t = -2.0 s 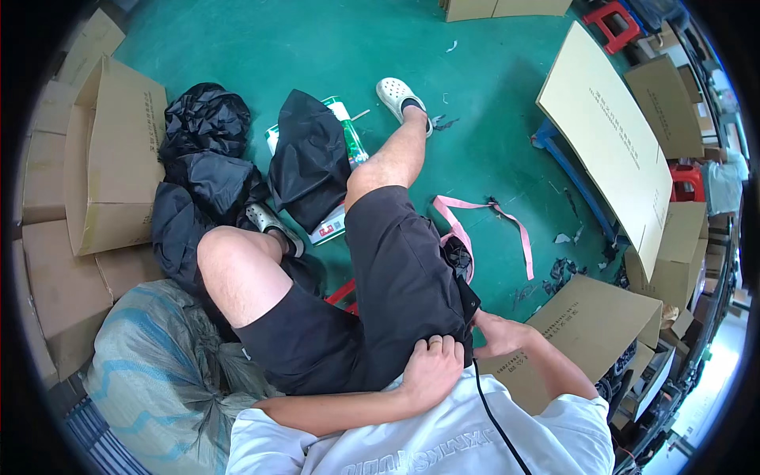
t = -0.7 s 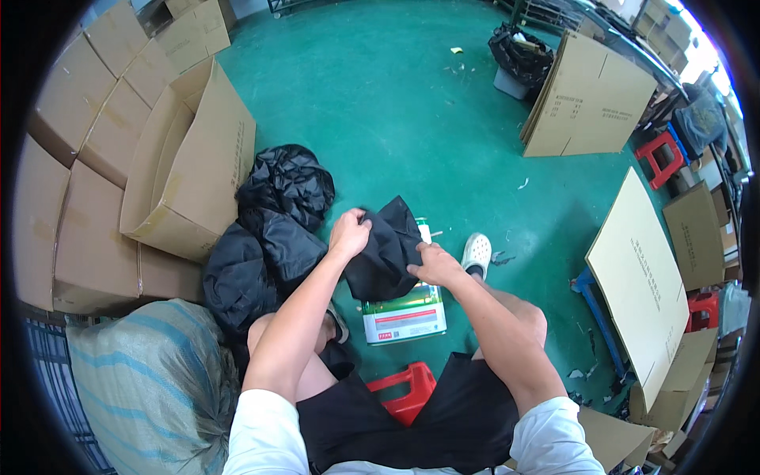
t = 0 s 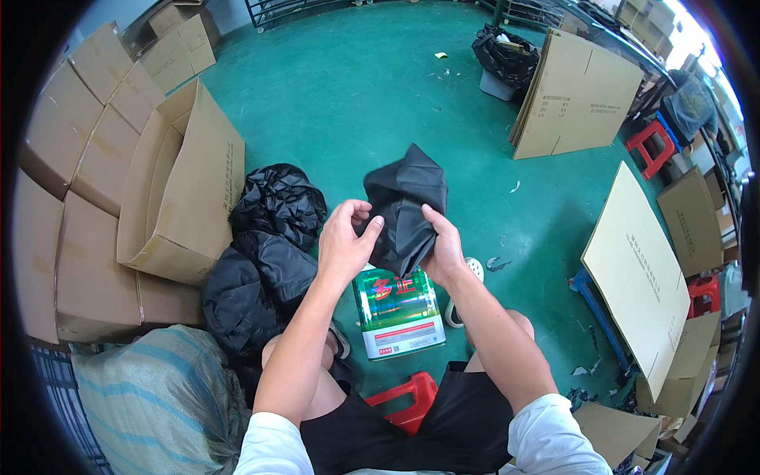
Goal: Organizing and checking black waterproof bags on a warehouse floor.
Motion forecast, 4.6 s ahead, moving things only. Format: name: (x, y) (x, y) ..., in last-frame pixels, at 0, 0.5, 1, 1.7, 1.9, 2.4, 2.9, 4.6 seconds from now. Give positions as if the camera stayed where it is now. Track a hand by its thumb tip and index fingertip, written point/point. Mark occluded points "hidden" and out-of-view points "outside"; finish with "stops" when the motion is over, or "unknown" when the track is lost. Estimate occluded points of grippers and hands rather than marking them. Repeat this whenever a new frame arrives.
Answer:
black waterproof bag cover: (405, 208) (393, 223) (371, 232) (390, 222) (391, 211) (445, 213) (419, 249) (383, 231)
left hand: (379, 215)/(370, 215) (377, 209)/(376, 216) (311, 199)/(314, 192) (297, 204)/(306, 190) (298, 202)/(305, 189) (383, 271)/(367, 275) (392, 233)/(390, 235) (301, 185)/(320, 187)
right hand: (428, 204)/(404, 207) (424, 204)/(399, 210) (430, 221)/(432, 214) (454, 201)/(446, 209) (465, 192)/(458, 193) (469, 215)/(459, 193) (483, 221)/(465, 205) (464, 194)/(470, 199)

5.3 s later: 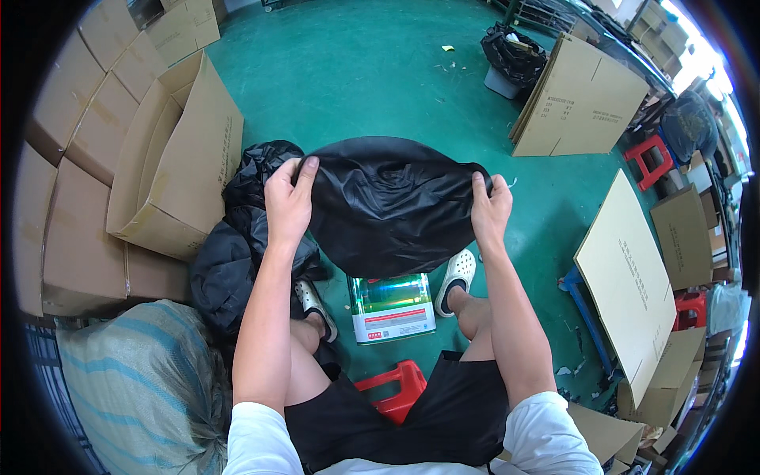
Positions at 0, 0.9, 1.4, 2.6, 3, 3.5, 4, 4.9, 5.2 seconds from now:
black waterproof bag cover: (389, 204) (291, 214) (348, 244) (385, 211) (398, 235) (385, 172) (389, 240) (381, 267) (382, 275)
left hand: (312, 156)/(312, 169) (276, 175)/(284, 169) (319, 200)/(330, 195) (315, 177)/(327, 170) (329, 202)/(337, 195) (306, 176)/(304, 156) (344, 260)/(336, 258) (347, 308)/(342, 302) (344, 328)/(340, 325)
right hand: (477, 174)/(484, 195) (368, 306)/(371, 292) (413, 237)/(403, 216) (470, 190)/(456, 176) (450, 195)/(443, 187) (456, 171)/(454, 157) (429, 244)/(436, 245) (424, 284)/(433, 284) (422, 296)/(432, 300)

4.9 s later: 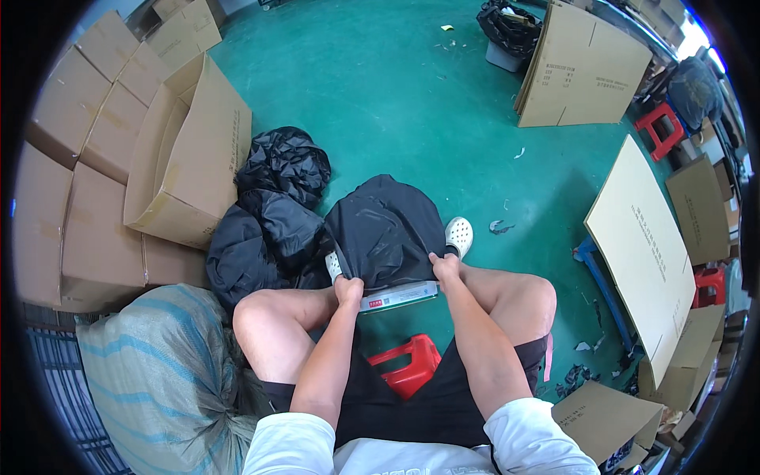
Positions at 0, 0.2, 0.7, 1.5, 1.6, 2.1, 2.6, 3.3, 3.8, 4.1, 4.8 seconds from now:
black waterproof bag cover: (386, 234) (386, 244) (388, 258) (380, 256) (379, 251) (382, 206) (386, 197) (371, 226) (375, 252) stops
left hand: (359, 281)/(355, 277) (357, 302)/(353, 300) (365, 319)/(364, 315) (335, 300)/(332, 299) (339, 277)/(330, 272) (361, 185)/(348, 198) (347, 202)/(351, 206) (360, 252)/(351, 255) (246, 242)/(229, 231) (245, 269)/(221, 252) (183, 255)/(181, 254)
right hand: (436, 255)/(445, 255) (434, 267)/(444, 271) (445, 279)/(448, 283) (441, 284)/(455, 283) (428, 274)/(448, 259) (409, 265)/(421, 252) (413, 228)/(429, 223) (449, 223)/(448, 208) (446, 245)/(445, 230) (444, 244)/(445, 229) (423, 243)/(425, 225)

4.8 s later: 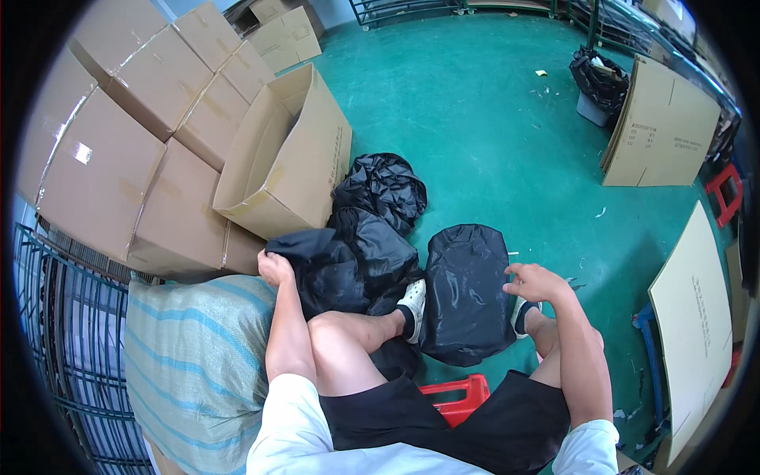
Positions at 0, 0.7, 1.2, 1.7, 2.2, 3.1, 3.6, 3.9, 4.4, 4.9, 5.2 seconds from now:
black waterproof bag cover: (315, 261) (404, 212) (460, 223) (472, 234) (476, 220) (523, 278) (538, 263) (507, 251) (496, 205) (485, 204) (475, 209)
left hand: (269, 252)/(266, 251) (400, 170)/(411, 168) (457, 187)/(460, 182) (436, 202)/(434, 201) (455, 230)/(452, 202) (543, 365)/(538, 359) (479, 217)/(465, 207) (479, 220)/(500, 236) (448, 212)/(474, 191) (428, 185)/(417, 171) (405, 178)/(399, 167)
right hand: (506, 289)/(509, 272) (466, 288)/(486, 226) (485, 230)/(476, 218) (514, 206)/(503, 203) (518, 201)/(517, 212) (558, 297)/(547, 283) (588, 200)/(548, 193) (539, 228)/(526, 198) (540, 235)/(529, 207) (557, 210)/(566, 196) (558, 207)/(560, 192)

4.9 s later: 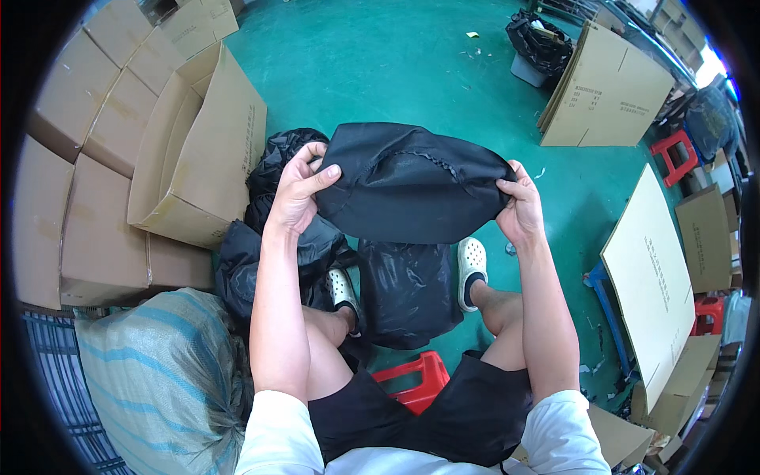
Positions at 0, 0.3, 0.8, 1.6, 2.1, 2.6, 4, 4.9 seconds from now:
black waterproof bag cover: (412, 183) (400, 191) (409, 202) (412, 212) (402, 211) (413, 215) (434, 222) (403, 181)
left hand: (339, 169)/(325, 153) (311, 165)/(302, 151) (334, 175)/(341, 150) (340, 184)/(346, 135) (319, 157)/(329, 144) (319, 160)/(322, 146) (397, 211)/(404, 203) (350, 168)/(354, 166)
right hand: (499, 182)/(508, 166) (500, 180)/(502, 162) (500, 176)/(502, 162) (504, 172)/(507, 159) (488, 211)/(450, 191) (496, 171)/(474, 169) (492, 174)/(472, 174) (447, 182)/(448, 177)

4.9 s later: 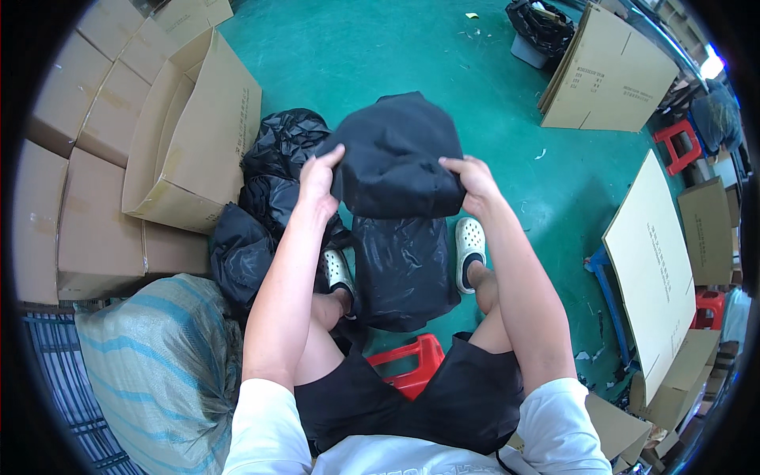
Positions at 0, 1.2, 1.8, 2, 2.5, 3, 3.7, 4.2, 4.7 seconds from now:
black waterproof bag cover: (397, 158) (399, 251) (401, 249) (407, 248) (400, 252) stops
left hand: (342, 145)/(347, 143) (360, 306)/(355, 305) (378, 244)/(351, 229) (379, 243)/(350, 229) (345, 241)/(347, 242) (350, 250)/(351, 253) (346, 206)/(357, 212) (342, 208)/(354, 214) (344, 203)/(350, 210)
right hand: (442, 158)/(444, 153) (455, 278)/(463, 282) (453, 246)/(466, 253) (455, 235)/(463, 242) (452, 244)/(456, 250) (452, 247)/(455, 252) (446, 200)/(436, 213) (438, 188)/(435, 193) (439, 211)/(437, 220)

